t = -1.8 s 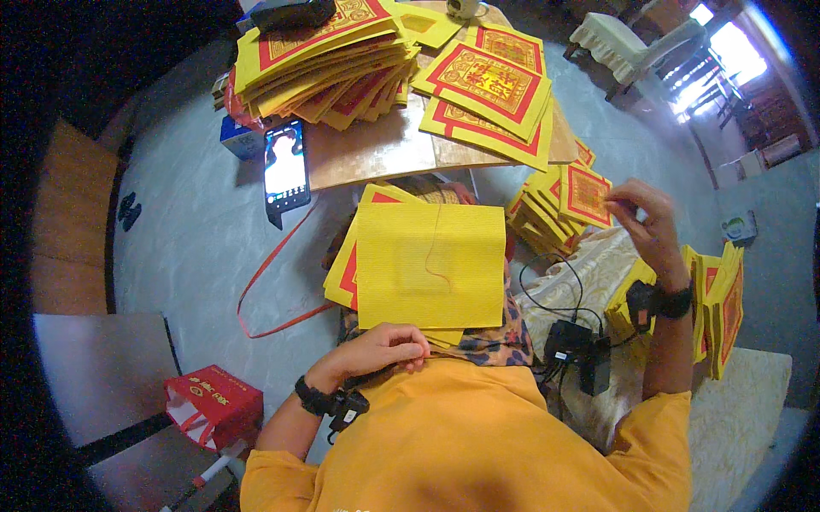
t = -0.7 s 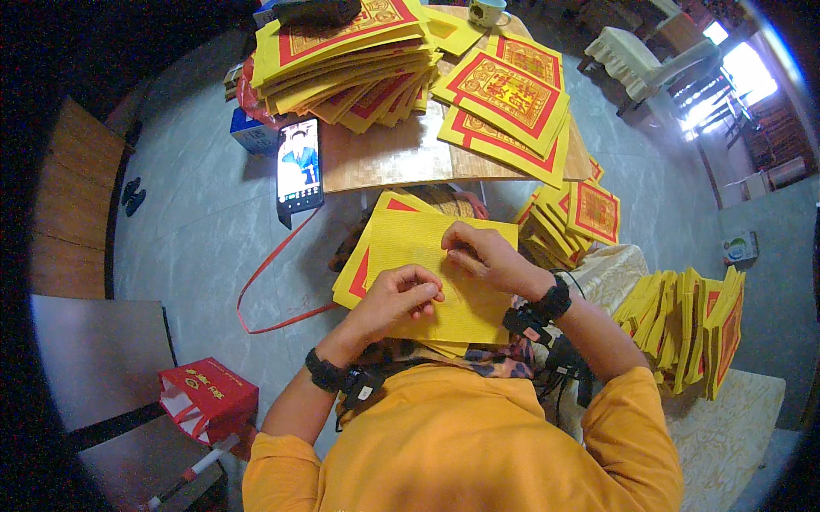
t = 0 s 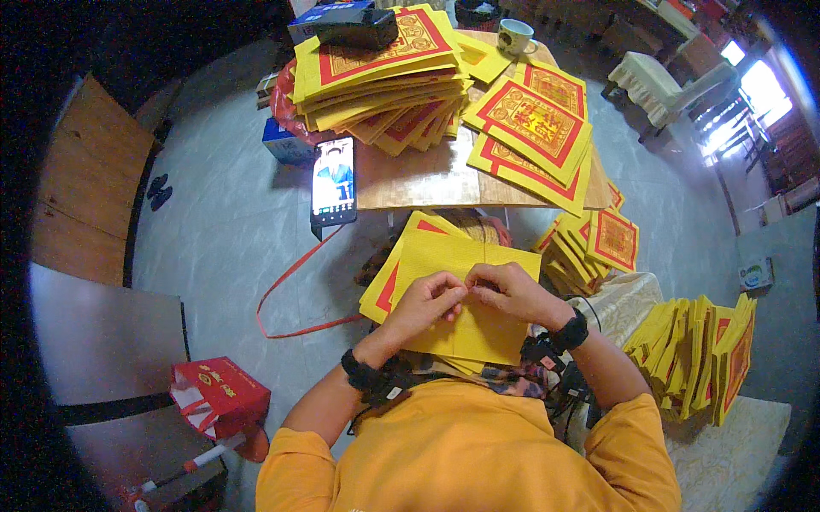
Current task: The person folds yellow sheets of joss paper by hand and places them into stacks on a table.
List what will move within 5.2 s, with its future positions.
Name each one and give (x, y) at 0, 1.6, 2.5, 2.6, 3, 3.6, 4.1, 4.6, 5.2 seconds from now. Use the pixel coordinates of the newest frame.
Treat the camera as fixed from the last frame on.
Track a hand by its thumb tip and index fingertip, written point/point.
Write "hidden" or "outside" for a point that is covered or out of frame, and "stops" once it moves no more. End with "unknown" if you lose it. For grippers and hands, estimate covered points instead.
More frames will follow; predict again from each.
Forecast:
yellow joss paper packet with red print: (464, 297) (466, 300) (466, 300) (466, 300) (455, 312) stops
thin red thread: (466, 288) (477, 299) (459, 298) (462, 290) (464, 309) (459, 312) (454, 317) (452, 321) (460, 319)
left hand: (465, 294)/(464, 297) (474, 296)/(476, 301) (452, 307)/(452, 306) (452, 312)/(450, 308) (462, 308)/(458, 302) (459, 309)/(453, 301) (448, 322)/(450, 317) (440, 327)/(434, 322) (455, 333)/(455, 321)
right hand: (474, 293)/(470, 286) (465, 353)/(460, 343) (476, 292)/(472, 281) (475, 283)/(474, 274) (458, 325)/(456, 311) (457, 326)/(454, 319) (461, 313)/(460, 312) stops

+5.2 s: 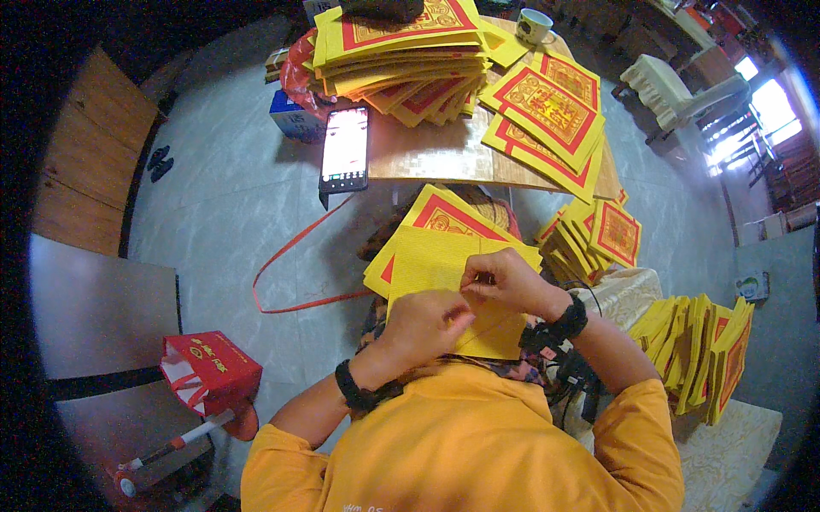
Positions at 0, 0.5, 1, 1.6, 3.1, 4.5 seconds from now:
left hand: (461, 310)/(461, 299) (457, 305)/(470, 297) (439, 303)/(443, 302) (437, 314)/(432, 303) (432, 315)/(429, 312) (440, 312)/(438, 306)
right hand: (467, 291)/(468, 285) (469, 290)/(469, 287) (474, 276)/(474, 273) (477, 267)/(477, 267) (474, 292)/(474, 287) (464, 290)/(462, 285)

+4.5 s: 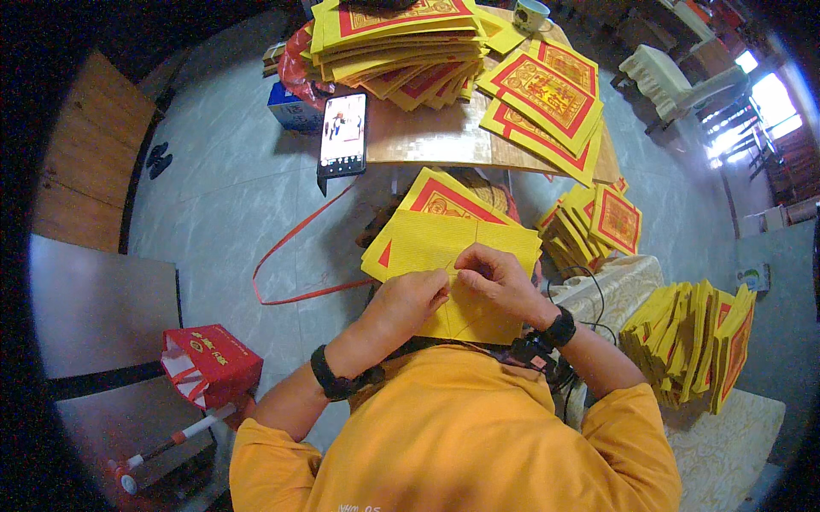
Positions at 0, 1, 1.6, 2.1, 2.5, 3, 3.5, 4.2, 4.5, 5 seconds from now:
yellow joss paper packet with red print: (459, 278) (455, 287) (451, 291) (454, 289) (451, 290) (449, 291) (448, 290) (447, 289) (448, 288) (450, 282)
thin red thread: (454, 275) (452, 289) (452, 307) (451, 299) (449, 300) (443, 308) (444, 309) (450, 303) (450, 307) (440, 287)
left hand: (441, 296)/(438, 290) (448, 287)/(457, 265) (443, 315)/(439, 309) (440, 293)/(449, 272) (443, 306)/(448, 301) (433, 303)/(429, 300) (435, 314)/(428, 309) (445, 304)/(444, 297) (440, 311)/(436, 307) (427, 292)/(427, 285)
right hand: (464, 274)/(462, 269) (455, 305)/(453, 295) (456, 305)/(461, 302) (465, 305)/(462, 299) (468, 306)/(463, 301) (459, 307)/(461, 304) (448, 314)/(451, 303) (453, 306)/(455, 304) (455, 302)/(457, 298) (452, 312)/(452, 306)

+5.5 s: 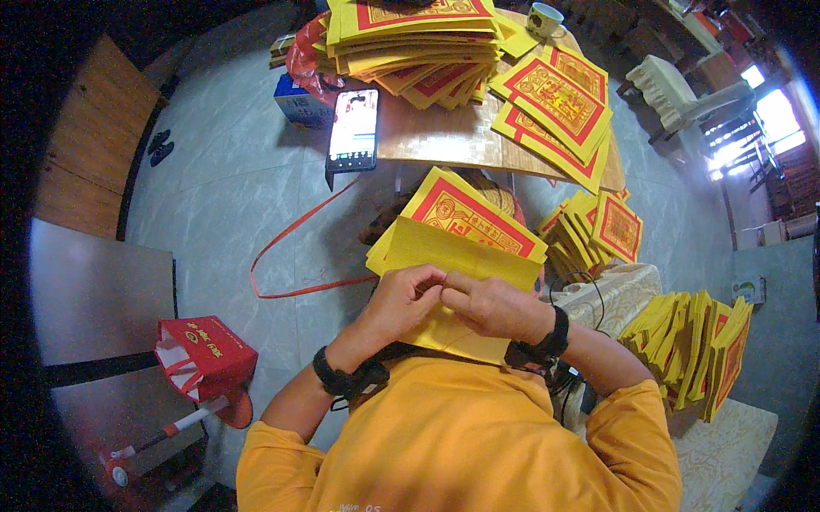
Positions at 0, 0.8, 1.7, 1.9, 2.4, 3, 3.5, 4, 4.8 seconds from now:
yellow joss paper packet with red print: (454, 285) (453, 285) (450, 288) (451, 287) (451, 287) (403, 236) (450, 251) (455, 250) (461, 260)
stack of yellow and red joss paper: (455, 229) (455, 229) (455, 229) (455, 229) (455, 229) (455, 229) (449, 253) (454, 253) (461, 256)
thin red thread: (443, 288) (448, 302) (457, 299) (457, 300) (466, 281) hidden hidden hidden hidden
left hand: (438, 289)/(441, 280) (443, 301)/(448, 300) (442, 317)/(438, 312) (440, 318)/(438, 312) (429, 348)/(447, 331) (312, 271)/(322, 243) (418, 302)/(430, 292) (385, 241)/(375, 219) (417, 254)/(411, 226)
right hand: (458, 312)/(453, 302) (461, 317)/(456, 306) (478, 305)/(472, 298) (476, 302)/(469, 294) (489, 332)/(484, 324) (496, 352)/(494, 345) (519, 269)/(518, 254) (527, 241)/(533, 218) (476, 242)/(468, 197)

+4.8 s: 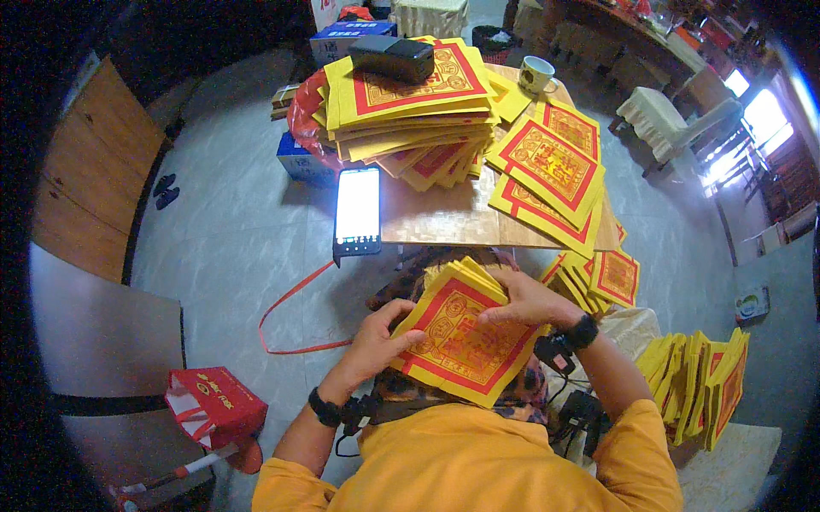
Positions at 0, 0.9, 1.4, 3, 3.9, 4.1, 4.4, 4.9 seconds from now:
yellow joss paper packet with red print: (463, 335) (514, 345) (585, 344) (496, 213) (498, 208) (492, 203) (488, 204) (499, 206)
stack of yellow and red joss paper: (463, 330) (514, 340) (582, 339) (494, 201) (497, 197) (491, 191) (487, 192) (499, 196)
left hand: (422, 331)/(415, 304) (402, 278)/(409, 279) (380, 308)/(386, 312) (452, 224)/(431, 179) (449, 235)/(452, 212) stops
right hand: (476, 319)/(468, 275) (536, 332)/(517, 295) (648, 340)/(646, 286) (521, 208)/(527, 186) (510, 219)/(514, 194) (530, 207)/(555, 165) (503, 203)/(558, 88) (589, 196)/(612, 113)

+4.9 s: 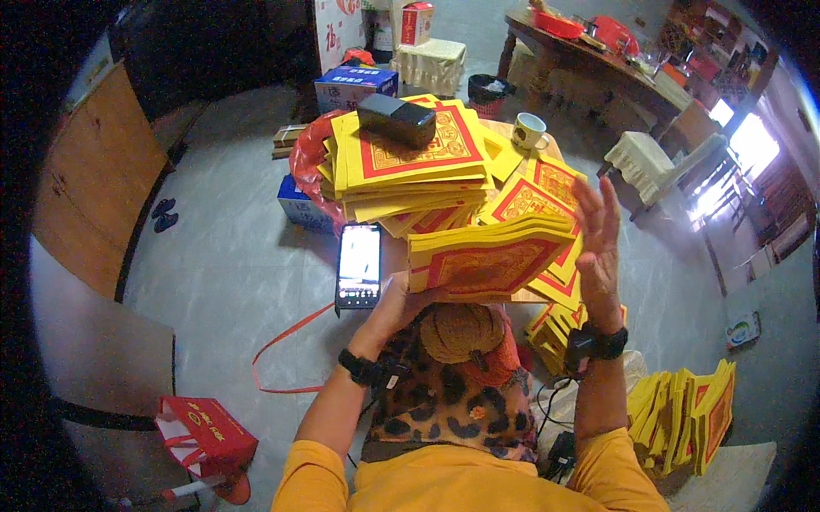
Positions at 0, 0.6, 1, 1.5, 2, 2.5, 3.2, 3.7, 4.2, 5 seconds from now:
yellow joss paper packet with red print: (489, 265) (481, 267) (484, 267) (491, 271) (491, 278) (482, 276) (456, 302) (448, 325) (470, 299) (472, 258)
stack of yellow and red joss paper: (489, 257) (481, 258) (484, 259) (491, 263) (492, 269) (483, 267) (456, 301) (448, 324) (469, 293) (472, 251)
left hand: (442, 290)/(446, 270) (441, 258)/(424, 229) (458, 275)/(408, 213) (459, 284)/(459, 244) (456, 286)/(458, 262) (445, 273)/(453, 251) (419, 290)/(420, 270) (409, 324)/(413, 304) (430, 308)/(432, 276) (435, 285)/(434, 253)
right hand: (570, 263)/(595, 180) (513, 262)/(518, 240) (507, 258)/(513, 233) (515, 262)/(520, 239) (511, 270)/(516, 247) (515, 274)/(516, 252) (504, 310)/(507, 271) (504, 309)/(497, 287) (520, 294)/(512, 274) (517, 266)/(511, 252)

